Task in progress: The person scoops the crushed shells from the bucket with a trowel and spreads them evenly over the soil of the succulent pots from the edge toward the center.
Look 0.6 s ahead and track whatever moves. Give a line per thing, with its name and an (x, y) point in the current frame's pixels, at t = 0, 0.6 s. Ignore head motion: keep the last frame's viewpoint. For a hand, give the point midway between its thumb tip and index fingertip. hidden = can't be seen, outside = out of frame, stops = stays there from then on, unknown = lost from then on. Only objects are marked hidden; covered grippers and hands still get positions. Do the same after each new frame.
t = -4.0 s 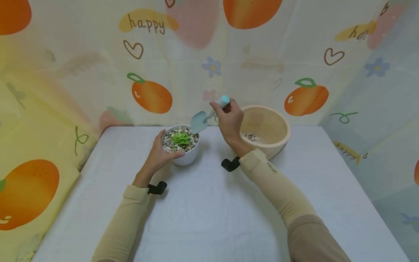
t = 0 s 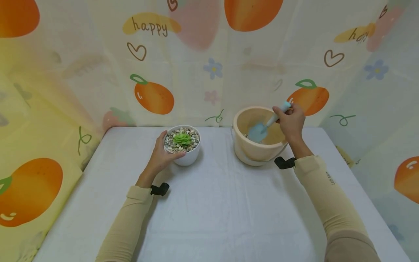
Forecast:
right hand: (272, 107) (265, 114)

